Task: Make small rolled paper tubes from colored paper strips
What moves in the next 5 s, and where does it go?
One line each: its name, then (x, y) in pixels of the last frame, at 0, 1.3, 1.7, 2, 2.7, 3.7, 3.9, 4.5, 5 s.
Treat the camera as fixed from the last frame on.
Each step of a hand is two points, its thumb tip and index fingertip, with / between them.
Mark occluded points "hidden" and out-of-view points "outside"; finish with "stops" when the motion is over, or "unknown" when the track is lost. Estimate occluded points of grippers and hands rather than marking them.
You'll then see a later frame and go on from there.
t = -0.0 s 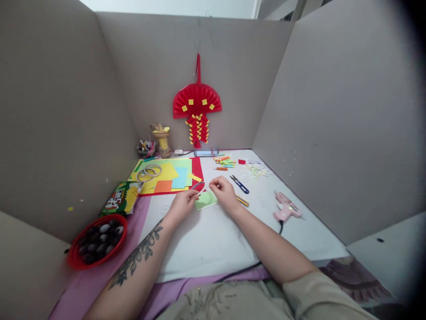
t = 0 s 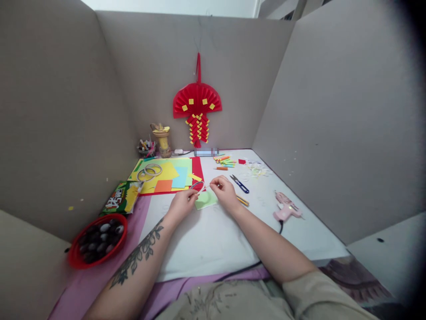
thin tape roll: (198, 189) (169, 191) stops
white double-sided tape strip: (207, 187) (200, 195) (202, 198) (203, 196) (212, 189) hidden hidden (200, 193) hidden
left hand: (196, 195)/(200, 197) (187, 194)/(191, 193) (194, 198)/(196, 199) (197, 199)/(197, 204) (202, 194)/(199, 188) (200, 188)/(202, 186) (195, 198)/(191, 196) (189, 202)/(193, 197) (195, 208)/(199, 208)
right hand: (213, 185)/(212, 186) (211, 189)/(217, 188) (209, 194)/(213, 187) (209, 192)/(213, 184) (216, 179)/(219, 181) (225, 174)/(227, 176) (211, 187)/(214, 179) (206, 194)/(210, 194) (201, 207)/(204, 205)

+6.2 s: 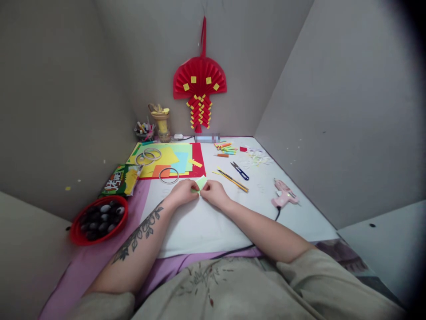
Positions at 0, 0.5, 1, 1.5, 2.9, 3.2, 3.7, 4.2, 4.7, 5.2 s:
light green paper rectangle: (201, 184) (201, 186) (203, 185) (203, 184) (206, 182) (206, 182) (203, 182) (200, 178) (195, 170) (191, 167)
left hand: (196, 194)/(198, 191) (197, 195)/(198, 191) (196, 194)/(198, 191) (197, 194)/(199, 192) (202, 194)/(212, 188) (202, 196)/(212, 188) (199, 178)/(194, 169) (201, 183)/(197, 171) (201, 177)/(195, 171) (199, 175)/(195, 170)
right hand: (203, 193)/(205, 193) (203, 181)/(206, 185) (210, 183)/(209, 182) (211, 184)/(207, 182) (216, 183)/(212, 180) (216, 183)/(212, 180) (215, 174)/(213, 172) (214, 172)/(214, 166) (217, 167)/(220, 164) (238, 172)/(242, 168)

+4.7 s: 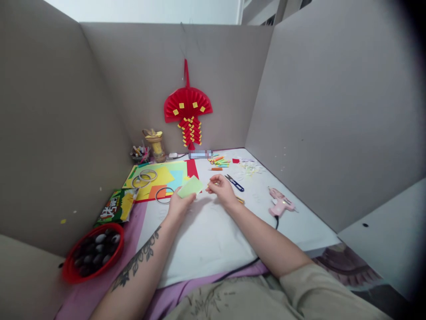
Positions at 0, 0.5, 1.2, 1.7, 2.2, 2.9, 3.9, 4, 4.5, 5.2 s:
dark blue thread snips: (235, 183) (233, 181) (207, 186) (207, 189) (207, 188) (207, 188) (230, 188) stops
left hand: (196, 194)/(190, 189) (194, 192)/(190, 187) (193, 192)/(191, 192) (196, 193)/(194, 192) (196, 193)/(194, 195) (196, 193)/(194, 195) (200, 199)/(198, 199) (202, 199)/(199, 198) (201, 199)/(200, 196) (196, 197)/(193, 195)
right hand: (211, 183)/(214, 179) (233, 185)/(237, 180) (209, 186)/(204, 190) (207, 184)/(204, 193) (207, 184)/(204, 193) (207, 183)/(204, 193) (201, 191)/(201, 192) (200, 193)/(203, 195) (206, 189)/(208, 183) (202, 194)/(200, 196)

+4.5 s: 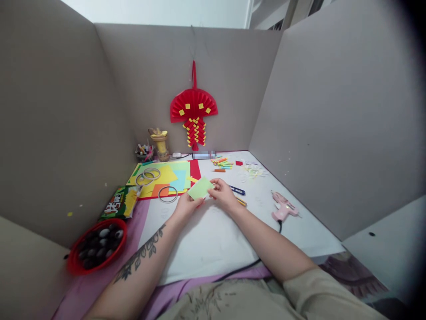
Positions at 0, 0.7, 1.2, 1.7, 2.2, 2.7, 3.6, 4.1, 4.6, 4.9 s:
light green paper rectangle: (201, 188) (199, 183) (197, 190) (203, 186) (199, 184) (205, 197) (201, 188) (195, 189) (195, 189) (203, 189)
left hand: (204, 199)/(202, 195) (199, 197)/(195, 194) (199, 198)/(199, 192) (199, 196)/(200, 193) (194, 194)/(192, 193) (196, 192)/(196, 195) (198, 194)/(200, 196) (199, 197)/(203, 195) (199, 198)/(203, 196) (192, 192)/(194, 195)
right hand: (209, 189)/(211, 183) (205, 194)/(203, 196) (204, 195)/(202, 197) (207, 194)/(205, 197) (238, 174)/(241, 169) (211, 191)/(210, 181) (202, 193)/(200, 195) (204, 195)/(200, 196) (204, 196)/(200, 197) (235, 175)/(231, 176)

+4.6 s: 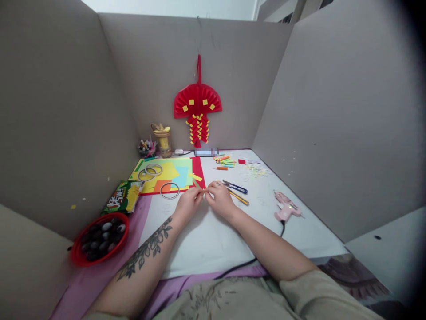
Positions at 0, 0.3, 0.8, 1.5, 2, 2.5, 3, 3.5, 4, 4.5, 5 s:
light green paper rectangle: (198, 186) (207, 186) (199, 202) (201, 202) (203, 203) (203, 199) (203, 199) (203, 199) (206, 197) stops
dark blue thread snips: (236, 188) (236, 188) (229, 184) (230, 181) (235, 185) stops
yellow utility knife: (238, 197) (238, 197) (228, 187) (238, 188) (243, 189) stops
narrow yellow paper strip: hidden (220, 187) (220, 187) (220, 187) (215, 188) (197, 194) (204, 195) (205, 197) (207, 200) (207, 201) (210, 199)
left hand: (201, 195)/(205, 194) (194, 189)/(196, 192) (188, 195)/(189, 197) (188, 196)/(190, 198) (190, 198)/(191, 203) (190, 193)/(189, 198) (197, 198)/(197, 202) (199, 199)/(200, 201) (200, 200)/(199, 205) (200, 201)/(200, 205) (205, 202)/(207, 198)
right hand: (206, 193)/(202, 194) (238, 173)/(234, 174) (225, 191)/(226, 184) (230, 185)/(230, 184) (220, 185)/(218, 185) (208, 195)/(204, 196) (211, 194)/(208, 192) (210, 196)/(207, 193) (212, 199)/(210, 196) (211, 201)/(209, 199) (212, 200)/(211, 196)

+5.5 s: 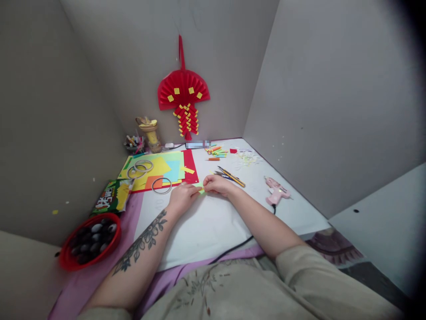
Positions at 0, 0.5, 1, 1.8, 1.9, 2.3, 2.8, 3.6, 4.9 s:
left hand: (199, 192)/(201, 189) (198, 195)/(200, 195) (201, 195)/(200, 196) (201, 194)/(202, 196) (201, 195)/(202, 196) (202, 195)/(202, 197) (201, 194)/(202, 195) (202, 195)/(202, 197) (191, 196)/(192, 194)

